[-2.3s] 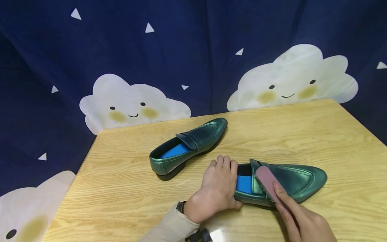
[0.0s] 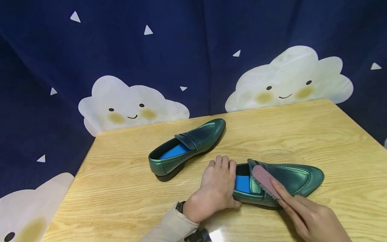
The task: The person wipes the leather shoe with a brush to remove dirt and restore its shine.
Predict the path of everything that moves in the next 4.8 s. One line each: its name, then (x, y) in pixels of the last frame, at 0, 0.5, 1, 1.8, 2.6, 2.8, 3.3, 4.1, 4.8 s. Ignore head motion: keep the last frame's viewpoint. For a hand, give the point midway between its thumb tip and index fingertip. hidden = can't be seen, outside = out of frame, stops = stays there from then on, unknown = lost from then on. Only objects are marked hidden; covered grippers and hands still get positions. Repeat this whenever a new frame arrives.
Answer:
pink shoe brush: (268, 183) (265, 175) (266, 170) (256, 178) (259, 178) (270, 169) (272, 169) (272, 170) (258, 179)
right hand: (278, 190) (274, 182) (275, 181) (269, 185) (269, 186) (276, 180) (279, 180) (278, 180) (272, 191)

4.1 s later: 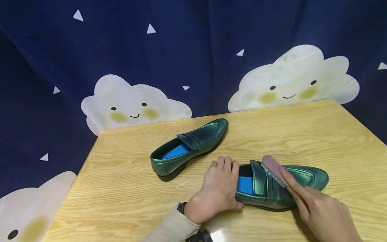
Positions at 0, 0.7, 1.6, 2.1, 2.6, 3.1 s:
green leather loafer: (273, 185) (273, 185) (273, 184) (272, 185) (273, 185) (267, 192)
pink shoe brush: (276, 171) (261, 181) (265, 178) (275, 173) (271, 176) (269, 180)
left hand: (240, 185) (240, 186) (241, 185) (241, 185) (241, 185) (231, 193)
right hand: (281, 182) (276, 193) (278, 192) (283, 186) (281, 191) (284, 193)

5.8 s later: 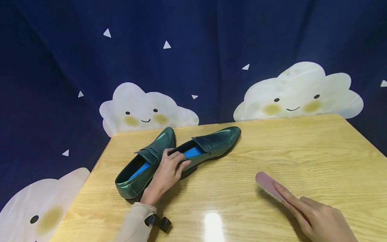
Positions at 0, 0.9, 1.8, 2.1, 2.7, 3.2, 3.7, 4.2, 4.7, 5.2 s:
green leather loafer: (203, 149) (279, 191) (272, 180) (273, 178) (274, 181) (274, 181) (273, 180) (275, 183) stops
pink shoe brush: (272, 188) (258, 191) (236, 190) (241, 175) (238, 182) (240, 177) (247, 170) (252, 168) (251, 170) (246, 179)
left hand: (191, 162) (236, 176) (233, 183) (233, 183) (233, 185) stops
right hand: (279, 196) (271, 200) (246, 197) (249, 185) (246, 189) (247, 187) (256, 183) (262, 179) (263, 184) (256, 188)

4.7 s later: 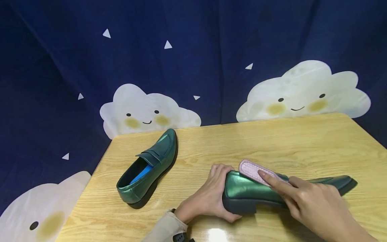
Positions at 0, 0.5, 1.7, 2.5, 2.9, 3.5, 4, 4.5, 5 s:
pink shoe brush: (257, 173) (253, 183) (267, 181) (258, 189) (258, 186) (256, 188) (264, 182) (271, 178) (269, 179)
right hand: (270, 188) (263, 192) (280, 193) (270, 200) (269, 201) (268, 202) (275, 197) (283, 195) (279, 197)

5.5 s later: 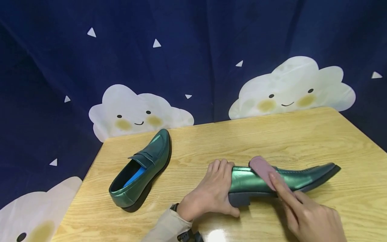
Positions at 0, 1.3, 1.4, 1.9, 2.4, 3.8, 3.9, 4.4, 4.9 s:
pink shoe brush: (265, 173) (255, 182) (246, 193) (247, 193) (257, 182) (254, 187) (263, 178) (262, 179) (261, 180)
left hand: (239, 188) (239, 188) (239, 188) (239, 188) (239, 188) (237, 185) (236, 184) (231, 182) (231, 185)
right hand: (275, 189) (267, 197) (260, 203) (262, 203) (271, 196) (264, 198) (272, 194) stops

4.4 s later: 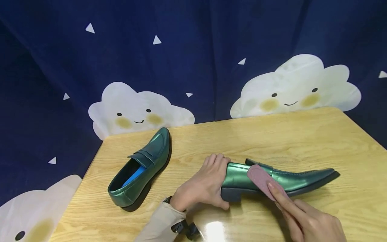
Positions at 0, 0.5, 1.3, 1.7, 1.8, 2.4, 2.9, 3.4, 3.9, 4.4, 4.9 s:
green leather loafer: (272, 180) (273, 182) (272, 180) (272, 180) (270, 180) (255, 168) (249, 168) (248, 168) (248, 166) (250, 170) (256, 182)
pink shoe brush: (264, 182) (263, 182) (272, 178) (271, 177) (278, 173) (285, 170) (271, 175) (267, 178) (258, 187) (259, 186) (269, 183)
left hand: (231, 183) (232, 186) (232, 186) (232, 184) (230, 183) (225, 175) (216, 177) (216, 177) (217, 175) (218, 177) (228, 181)
right hand: (274, 200) (272, 199) (279, 193) (283, 190) (288, 188) (293, 182) (279, 184) (277, 189) (272, 198) (273, 199) (280, 194)

